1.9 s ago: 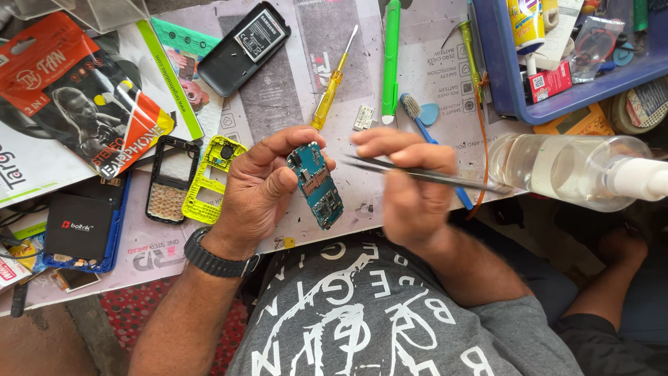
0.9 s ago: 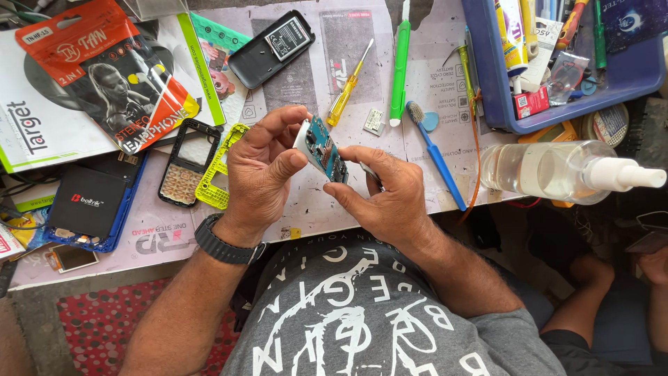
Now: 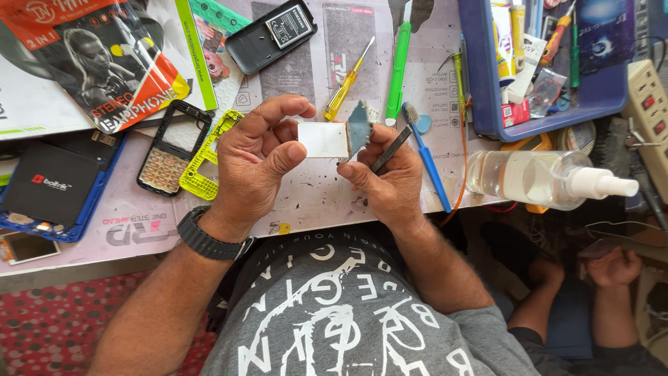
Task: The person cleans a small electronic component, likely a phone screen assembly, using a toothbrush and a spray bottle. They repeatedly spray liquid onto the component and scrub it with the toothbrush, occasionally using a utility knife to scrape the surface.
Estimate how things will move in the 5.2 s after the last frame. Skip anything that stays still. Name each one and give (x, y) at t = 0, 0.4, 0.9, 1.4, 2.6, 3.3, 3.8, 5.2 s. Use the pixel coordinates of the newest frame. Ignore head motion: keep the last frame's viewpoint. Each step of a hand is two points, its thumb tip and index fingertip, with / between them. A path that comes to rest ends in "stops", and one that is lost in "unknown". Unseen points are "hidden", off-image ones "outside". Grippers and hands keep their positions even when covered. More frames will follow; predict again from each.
teal phone circuit board with white screen: (342, 136) (354, 144) (363, 147) (330, 150) (317, 162) (320, 160) (324, 162) (344, 149)
metal tweezers: (391, 149) (403, 138) (383, 147) (364, 155) (359, 155) (362, 152) (366, 152) (396, 160)
left hand: (303, 151)/(301, 101) (304, 158)/(305, 110) (312, 159)/(312, 118) (314, 156)/(311, 153) (301, 152)/(303, 165) (289, 144)/(298, 166) (298, 153)/(305, 161) (330, 179)/(317, 149)
right hand: (345, 168)/(356, 132) (353, 172)/(359, 133) (360, 177)/(337, 145) (354, 171)/(332, 158) (336, 183)/(329, 176) (336, 181)/(331, 173) (343, 184)/(341, 174) (376, 173)/(381, 149)

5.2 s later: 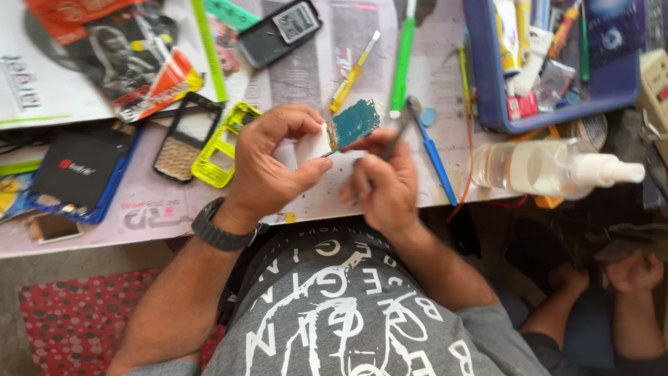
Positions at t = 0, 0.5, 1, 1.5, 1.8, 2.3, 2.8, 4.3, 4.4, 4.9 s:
teal phone circuit board with white screen: (337, 133) (252, 180) (244, 184) (247, 192) (251, 189) (318, 139) (321, 108) (315, 114) (312, 112) (301, 104)
metal tweezers: (390, 148) (398, 139) (399, 144) (401, 145) (402, 145) (397, 139) (410, 170) (399, 148) stops
left hand: (325, 162)/(312, 131) (207, 206)/(254, 173) (202, 215)/(249, 153) (215, 221)/(257, 154) (219, 222)/(260, 152) (309, 178)/(288, 146) (315, 134)/(296, 113) (311, 138)/(291, 109) (309, 137)/(287, 108) (302, 126)/(277, 105)
right hand: (371, 161)/(376, 138) (372, 155)/(369, 139) (373, 161)/(368, 148) (374, 162)/(368, 150) (375, 162)/(369, 150) (368, 153)/(365, 140) (399, 176)/(373, 180) (380, 155)/(371, 144) stops

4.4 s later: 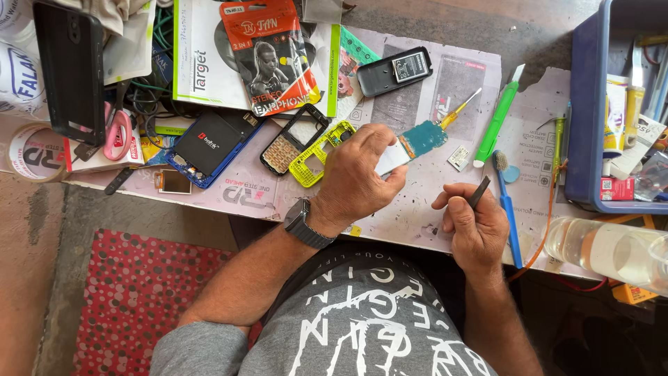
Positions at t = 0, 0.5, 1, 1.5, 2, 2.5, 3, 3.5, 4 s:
teal phone circuit board with white screen: (410, 146) (403, 139) (401, 137) (400, 137) (400, 137) (411, 141) (410, 145) (411, 146) (419, 150)
metal tweezers: (476, 195) (478, 200) (479, 198) (478, 198) (477, 198) (469, 196) (467, 193) (511, 186) (526, 132)
left hand: (401, 167)/(391, 138) (397, 156)/(384, 135) (395, 155)/(382, 133) (394, 154)/(381, 134) (393, 155)/(380, 135) (402, 162)/(393, 136) (404, 165)/(393, 134) (401, 164)/(394, 138) (407, 169)/(402, 138)
right hand: (457, 201)/(450, 189) (457, 203)/(452, 192) (456, 203)/(452, 192) (457, 203)/(452, 192) (454, 204)/(449, 193) (453, 200)/(446, 189) (460, 198)/(446, 182) (503, 192)/(515, 175) (529, 148)/(540, 138)

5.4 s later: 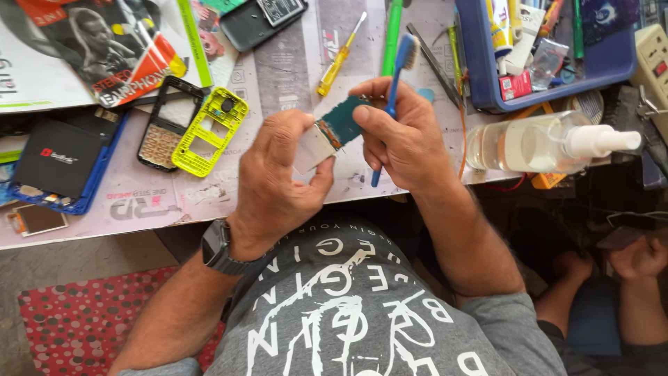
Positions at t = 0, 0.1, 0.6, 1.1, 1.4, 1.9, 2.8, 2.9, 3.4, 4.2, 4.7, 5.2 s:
teal phone circuit board with white screen: (331, 133) (330, 139) (324, 143) (310, 142) (308, 139) (311, 138) (313, 143) (313, 142) (310, 144) (306, 143) (305, 140) (310, 143)
blue toothbrush: (392, 107) (390, 108) (377, 112) (384, 128) (368, 160) (332, 160) (321, 148) (321, 149) (333, 143) (329, 151) (358, 140) (397, 139)
left hand: (329, 156)/(310, 115) (332, 165)/(309, 117) (326, 175)/(302, 127) (303, 164)/(294, 133) (304, 164)/(291, 127) (311, 164)/(295, 129) (314, 166)/(288, 130) (314, 166)/(288, 130) (311, 163)/(282, 130) (311, 166)/(276, 125) (313, 165)/(276, 126) (314, 165)/(273, 133)
right hand: (363, 109)/(357, 95) (360, 113)/(354, 97) (350, 116)/(346, 103) (379, 133)/(366, 118) (370, 173)/(362, 138) (345, 184)/(330, 145) (340, 172)/(326, 131) (343, 176)/(328, 135) (355, 176)/(340, 140) (351, 177)/(338, 142) (366, 160)/(359, 124) (404, 155)/(417, 142)

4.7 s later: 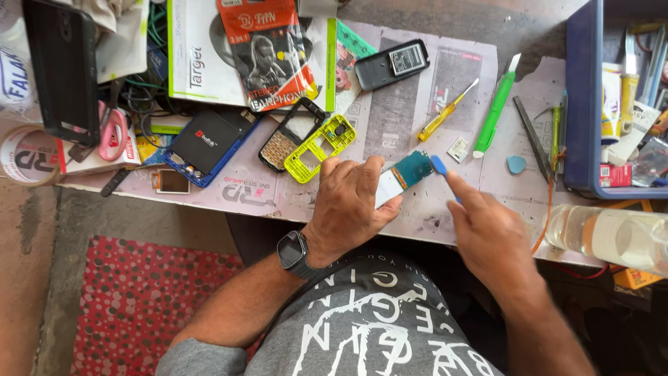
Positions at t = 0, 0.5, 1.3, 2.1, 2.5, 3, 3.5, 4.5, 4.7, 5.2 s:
teal phone circuit board with white screen: (401, 176) (406, 180) (425, 200) (389, 193) (389, 188) (381, 191) (384, 185) (393, 184) stops
blue toothbrush: (453, 187) (486, 196) stops
clear spray bottle: (614, 235) (614, 235) (614, 235) (614, 235) outside (578, 188) (525, 246) (483, 229) (481, 231) (467, 279)
left hand: (399, 199)/(383, 159) (402, 199)/(380, 164) (425, 226)/(407, 172) (377, 174)/(405, 181) (377, 177)/(396, 169) (368, 177)/(394, 173) (371, 172)/(398, 172) (377, 166)/(405, 166) (380, 165)/(411, 167) (380, 166)/(410, 169)
right hand: (448, 208)/(450, 175) (484, 212)/(500, 203) (456, 185)/(455, 163) outside (658, 256)/outside (546, 214)/(663, 182) (535, 288)/(607, 227) (456, 239)/(528, 197) (448, 239)/(555, 204) (520, 267)/(487, 189)

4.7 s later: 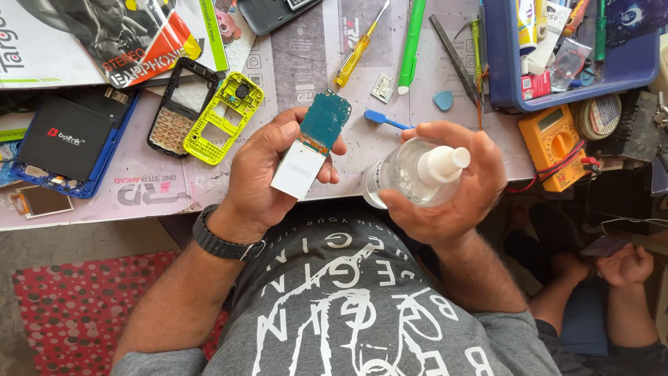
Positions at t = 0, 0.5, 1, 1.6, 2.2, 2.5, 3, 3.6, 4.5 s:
teal phone circuit board with white screen: (312, 144) (311, 150) (318, 158) (327, 160) (325, 160) (325, 160) (326, 163) (316, 162) (315, 158)
blue toothbrush: (399, 125) (399, 125) (399, 125) (399, 125) (399, 125) (399, 125) (399, 125) (399, 125) (415, 149)
clear spray bottle: (415, 174) (411, 228) (395, 184) (374, 176) (378, 178) (380, 178) (381, 172) (554, 144) (554, 139)
left hand: (286, 125)/(325, 119) (286, 125)/(325, 120) (293, 135)/(328, 132) (306, 138)/(340, 136) (304, 138)/(339, 136) (304, 139)/(339, 137) (306, 141)/(342, 141) (299, 138)/(332, 138) (288, 133)/(325, 130)
right hand: (380, 196)/(483, 133) (457, 210)/(410, 129) (372, 198)/(391, 142) (354, 191)/(360, 131) (357, 194)/(370, 138) (359, 189)/(370, 136) (361, 181)/(371, 125) (504, 151)/(637, 106) (413, 157)/(420, 134)

